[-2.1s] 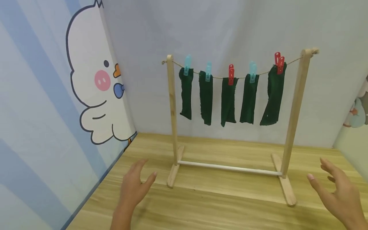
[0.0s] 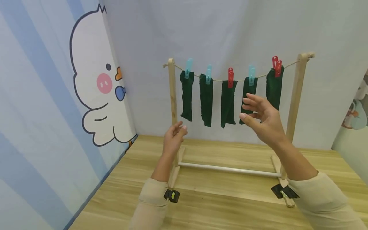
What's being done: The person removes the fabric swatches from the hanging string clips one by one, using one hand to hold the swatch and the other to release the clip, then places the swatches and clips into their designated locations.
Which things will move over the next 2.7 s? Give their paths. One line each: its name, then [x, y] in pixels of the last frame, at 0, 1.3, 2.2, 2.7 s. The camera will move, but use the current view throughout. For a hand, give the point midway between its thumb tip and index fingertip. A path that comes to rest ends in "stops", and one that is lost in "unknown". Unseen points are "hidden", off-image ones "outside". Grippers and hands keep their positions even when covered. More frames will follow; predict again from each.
right hand: [239, 106] [221, 81] [192, 65] [187, 67]

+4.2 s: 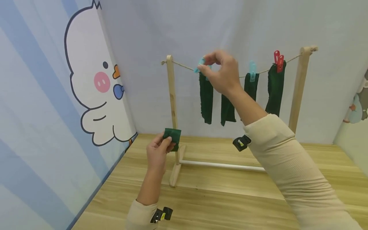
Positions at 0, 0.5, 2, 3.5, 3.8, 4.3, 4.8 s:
dark green fabric strip: [173, 137] [167, 142] [151, 156] [148, 182] [146, 184] stops
light blue clothespin: [200, 66] [210, 87] [248, 153] [268, 174] [268, 176] [266, 177] [266, 179]
left hand: [169, 133] [164, 140] [147, 154] [136, 185] [132, 190] [131, 195] [129, 194]
right hand: [199, 66] [212, 89] [246, 147] [266, 173] [267, 176] stops

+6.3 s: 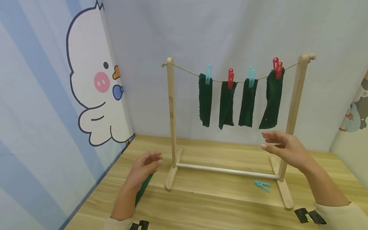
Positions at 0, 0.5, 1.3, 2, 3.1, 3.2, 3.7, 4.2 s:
dark green fabric strip: [205, 100] [205, 100] [205, 100] [205, 100] [206, 107] [206, 107] [204, 106] [202, 106]
light blue clothespin: [208, 74] [208, 74] [208, 74] [208, 74] [207, 78] [207, 77] [209, 76] [215, 67]
left hand: [161, 155] [178, 142] [193, 121] [199, 115] [203, 127] [204, 127] [199, 127] [196, 128]
right hand: [256, 139] [252, 117] [239, 83] [222, 72] [207, 77] [207, 78] [206, 75] [214, 68]

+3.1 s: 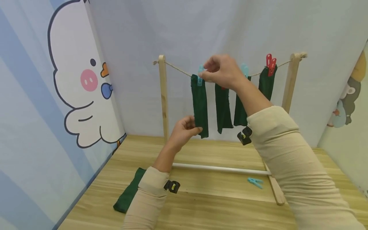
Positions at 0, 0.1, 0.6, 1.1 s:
light blue clothespin: [201, 76] [201, 76] [202, 74] [208, 65]
right hand: [200, 75] [200, 76] [199, 73] [208, 66]

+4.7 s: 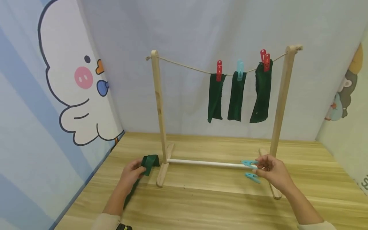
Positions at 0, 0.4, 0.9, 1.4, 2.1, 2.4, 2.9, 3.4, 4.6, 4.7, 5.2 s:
dark green fabric strip: [150, 162] [149, 169] [147, 177] [147, 185] [148, 190] [147, 189] [142, 191] stops
light blue clothespin: [250, 164] [253, 175] [256, 183] [259, 185] [262, 190] stops
left hand: [147, 162] [143, 167] [140, 176] [138, 186] [138, 192] [137, 194] [142, 189] [157, 177] [189, 140] [191, 137] [197, 128]
right hand: [249, 163] [250, 171] [253, 177] [258, 181] [261, 186] [260, 186] [260, 182] [255, 169] [249, 111] [247, 106] [241, 89]

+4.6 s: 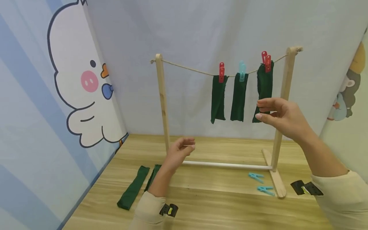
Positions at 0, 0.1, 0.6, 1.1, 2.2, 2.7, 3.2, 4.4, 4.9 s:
red clothespin: [221, 72] [221, 72] [221, 72] [221, 72] [221, 72] [221, 74] [222, 75] [226, 76] [230, 67]
left hand: [192, 141] [194, 138] [200, 129] [205, 118] [207, 111] [211, 117] [213, 121] stops
right hand: [251, 111] [249, 106] [243, 90] [238, 80] [222, 73] [218, 75] [219, 72] [224, 75] [231, 63]

